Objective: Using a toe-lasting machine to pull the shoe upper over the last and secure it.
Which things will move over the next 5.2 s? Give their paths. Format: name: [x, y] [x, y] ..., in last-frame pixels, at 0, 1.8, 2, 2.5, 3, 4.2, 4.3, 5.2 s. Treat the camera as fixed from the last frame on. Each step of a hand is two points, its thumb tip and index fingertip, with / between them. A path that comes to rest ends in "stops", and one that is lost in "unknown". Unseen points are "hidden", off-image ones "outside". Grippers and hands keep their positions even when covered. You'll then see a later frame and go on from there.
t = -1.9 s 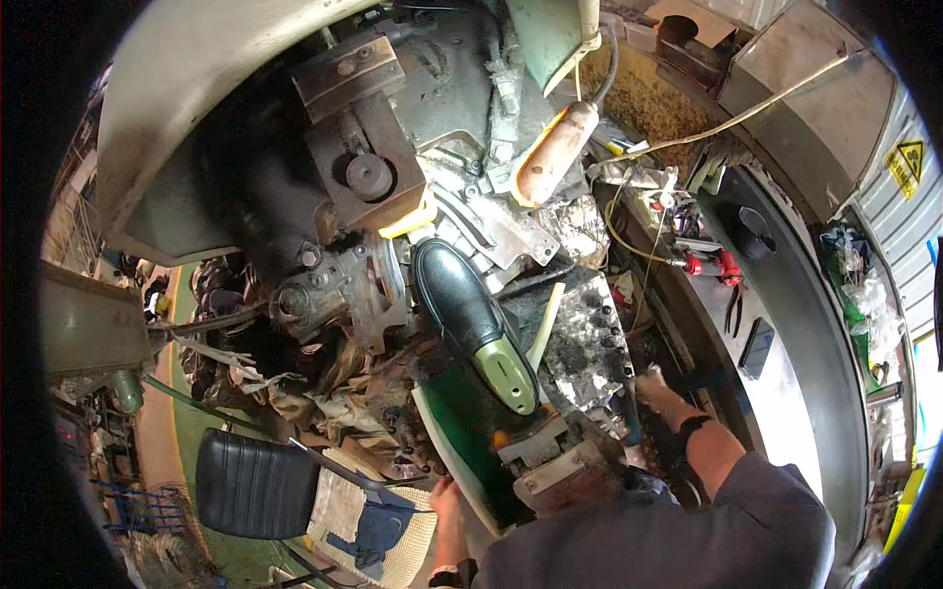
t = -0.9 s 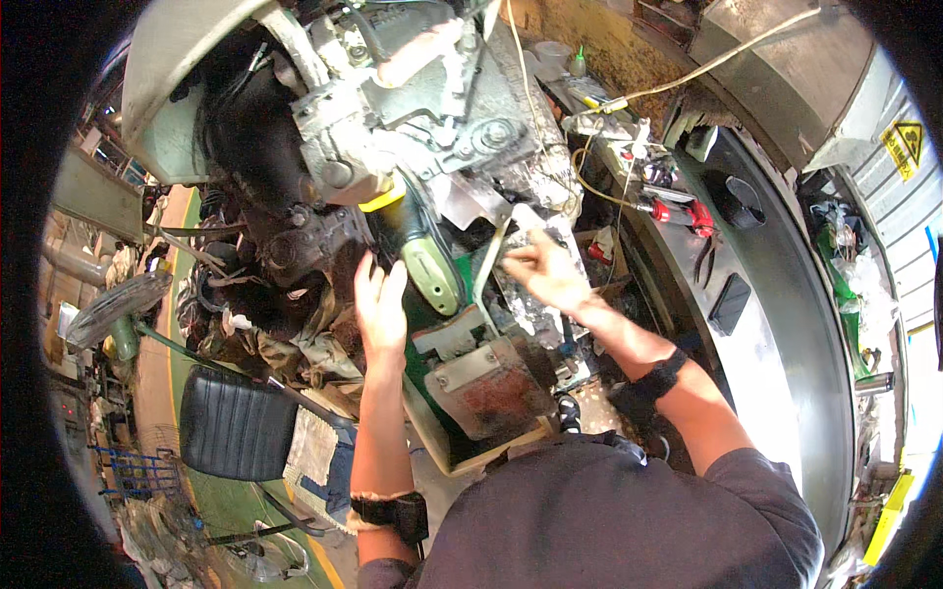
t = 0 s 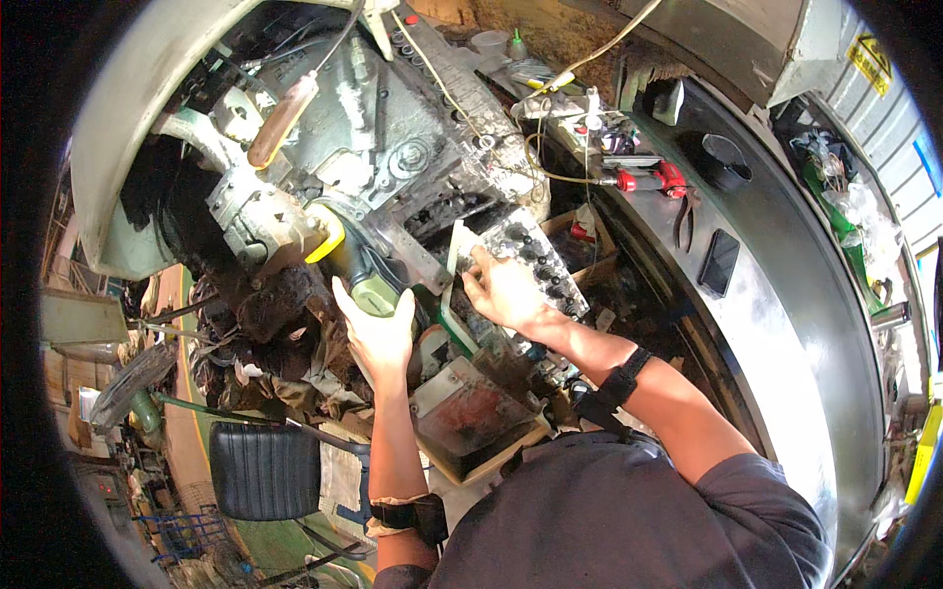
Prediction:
black loafer on green last: [361, 272] hidden hidden hidden hidden [887, 510] stops
black leather shoe upper: [722, 161] [722, 161] [722, 161] [722, 161] [722, 161] [722, 161] [722, 161] [726, 319]
left hand: [409, 294]/[336, 278] [404, 289]/[386, 276] [502, 305]/[491, 282] [600, 347]/[597, 332] [677, 353]/[671, 352] [716, 328]/[711, 320] [735, 323]/[734, 316] [802, 235]/[799, 230]
right hand: [469, 278]/[477, 267] [404, 314]/[410, 279] [413, 349]/[418, 300] [441, 421]/[439, 354] [624, 442]/[672, 381] [771, 398]/[791, 391] [730, 383]/[756, 360] [794, 345]/[781, 358]

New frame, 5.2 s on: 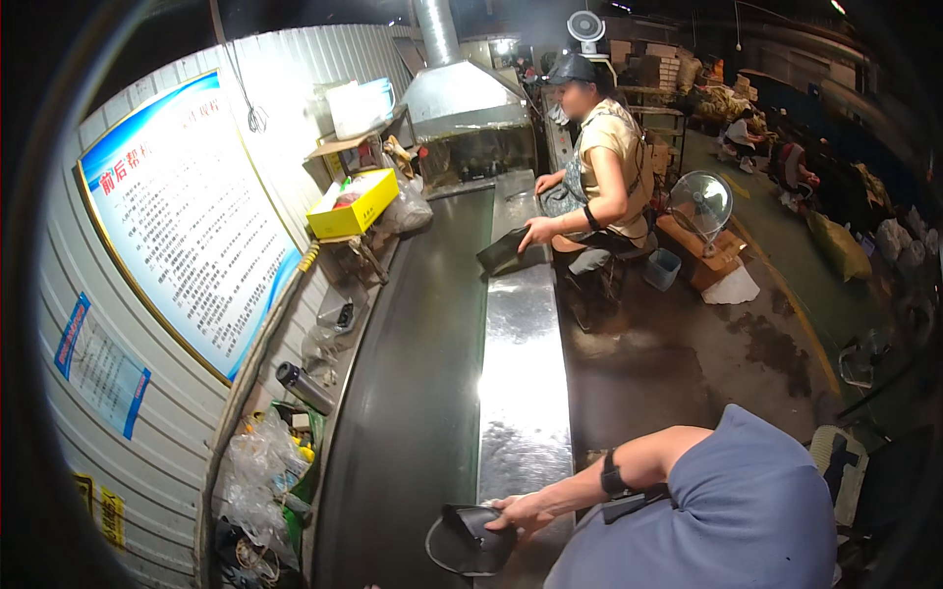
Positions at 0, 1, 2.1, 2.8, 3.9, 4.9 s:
black leather shoe upper: [470, 539] [469, 482] [510, 549] [528, 544] outside hidden
green shoe last with white insole: hidden outside [558, 533] [572, 522] outside hidden
left hand: outside/[370, 588] outside [461, 559]/[460, 560] [497, 552]/[491, 572] unknown
right hand: [485, 529]/[486, 509] [519, 446]/[512, 460] [591, 535]/[570, 520] [602, 510]/[563, 501] outside unknown

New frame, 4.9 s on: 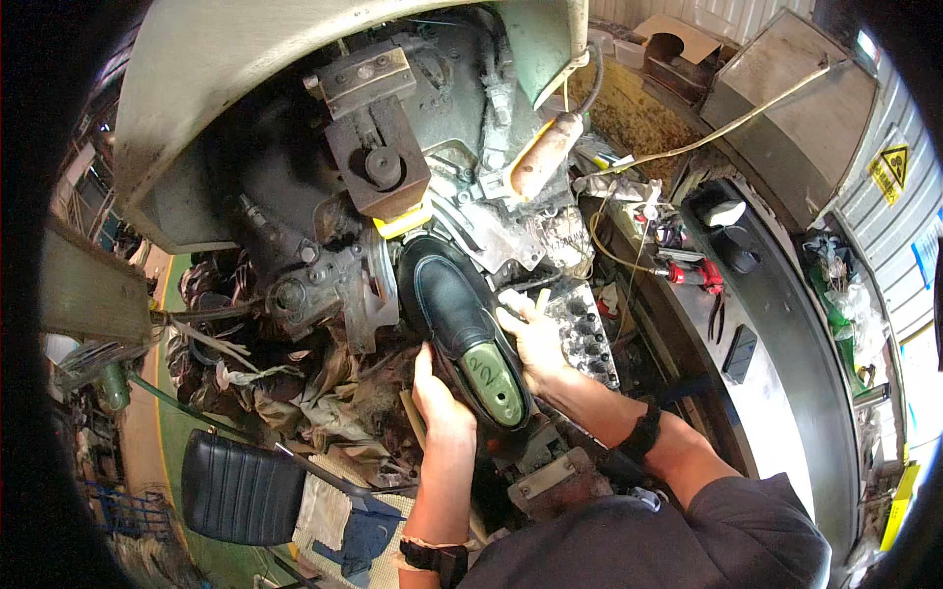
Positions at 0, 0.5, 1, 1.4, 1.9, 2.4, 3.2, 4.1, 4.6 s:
left hand: [423, 345]/[444, 329] [423, 344]/[441, 330] [423, 339]/[440, 325] [417, 347]/[422, 340] [375, 447]/[367, 445] [419, 485]/[420, 483] [458, 340]/[443, 319] [753, 336]/[753, 328] [787, 348]/[783, 342]
right hand: [499, 310]/[498, 298] [496, 308]/[499, 292] [491, 298]/[508, 280] [497, 309]/[506, 300] [617, 326]/[632, 302] [616, 389]/[626, 379] [693, 431]/[702, 409] [741, 472]/[754, 463] [775, 458]/[772, 462]

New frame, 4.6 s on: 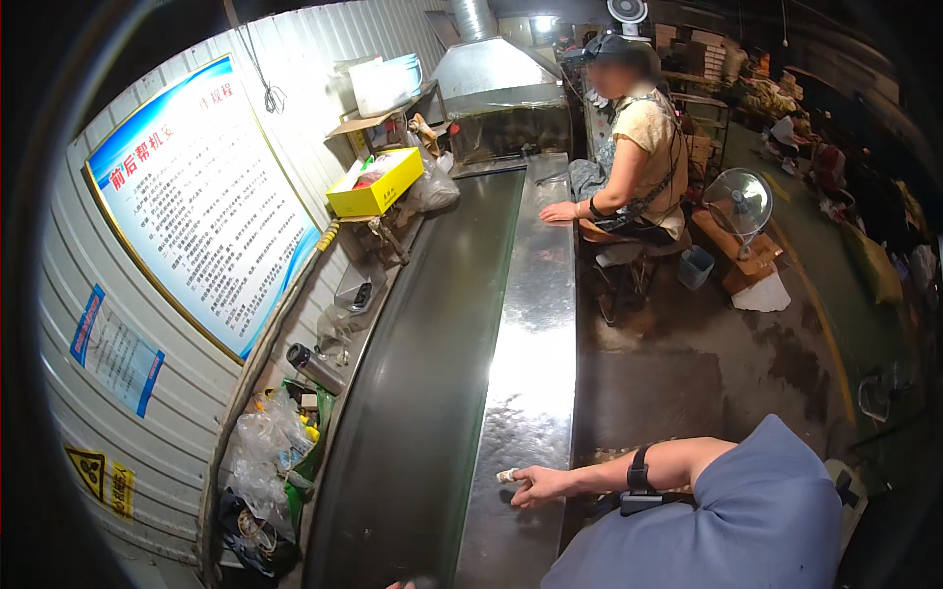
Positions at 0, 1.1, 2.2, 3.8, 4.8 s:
black leather shoe upper: hidden [479, 495] [507, 542] outside hidden
green shoe last with white insole: hidden outside [538, 528] outside hidden
left hand: [408, 585]/[400, 584] outside [451, 555]/[453, 554] outside unknown
right hand: [511, 501]/[502, 479] [511, 479]/[502, 479] [577, 527]/[565, 528] outside unknown

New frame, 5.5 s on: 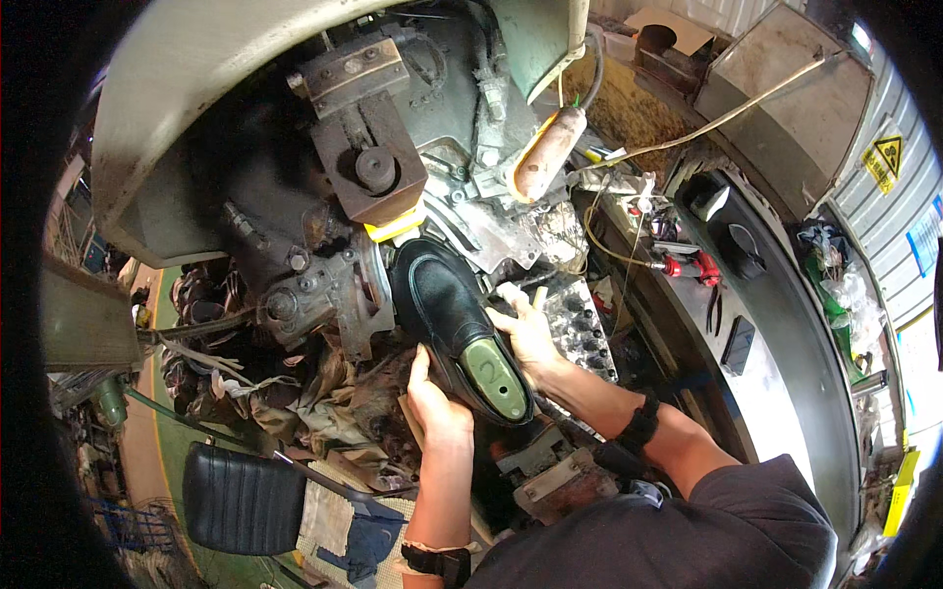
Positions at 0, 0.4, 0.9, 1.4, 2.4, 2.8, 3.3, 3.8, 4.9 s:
black leather shoe upper: hidden hidden hidden hidden hidden hidden [461, 563] [758, 480] [810, 561]
green shoe last with white insole: hidden hidden hidden hidden hidden hidden [536, 569] [764, 512] [801, 575]
left hand: [417, 347]/[434, 333] [418, 346]/[434, 330] [420, 343]/[437, 324] [362, 435]/[355, 437] [502, 432]/[503, 420] [510, 456]/[508, 442] [343, 497]/[326, 450] [674, 410]/[660, 377] unknown
right hand: [486, 312]/[500, 288] [484, 310]/[501, 281] [489, 302]/[491, 293] [582, 315]/[611, 301] [637, 352]/[633, 349] [645, 339]/[640, 335] [563, 546]/[536, 494] [676, 506]/[729, 448] [804, 537]/[801, 538]

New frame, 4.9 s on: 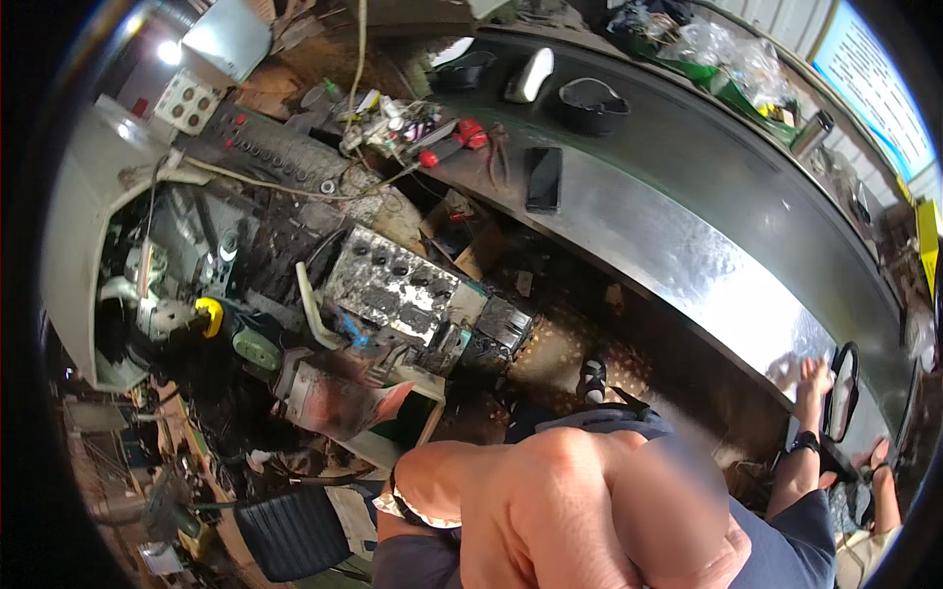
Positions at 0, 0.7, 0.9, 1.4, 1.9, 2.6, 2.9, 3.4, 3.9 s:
black leather shoe upper: [236, 327] [236, 327] [237, 331] [266, 379] [600, 278] [845, 288] stops
green shoe last with white insole: [256, 349] [256, 349] [255, 349] [306, 409] [640, 267] [839, 287] stops
black leather shoe upper: [592, 106] [592, 106] [592, 106] [592, 106] [592, 106] [592, 106] [615, 131] [705, 275] [705, 282]
green shoe last with white insole: [530, 75] [530, 75] [530, 75] [530, 75] [530, 75] [530, 75] [530, 75] [560, 96] [597, 138]
left hand: outside [255, 529]/[272, 527] [265, 453]/[273, 452] [263, 357]/[252, 343] [529, 250]/[541, 253] [575, 219]/[571, 215] [631, 160]/[635, 132] [581, 116]/[574, 82] [584, 147]/[603, 130]
right hand: [822, 358]/[822, 359] [286, 372]/[284, 309] [277, 369]/[261, 311] [365, 413]/[329, 349] [649, 293]/[655, 279] [688, 264]/[691, 259] [668, 287]/[682, 282] [727, 320]/[729, 321] [722, 332]/[717, 323]

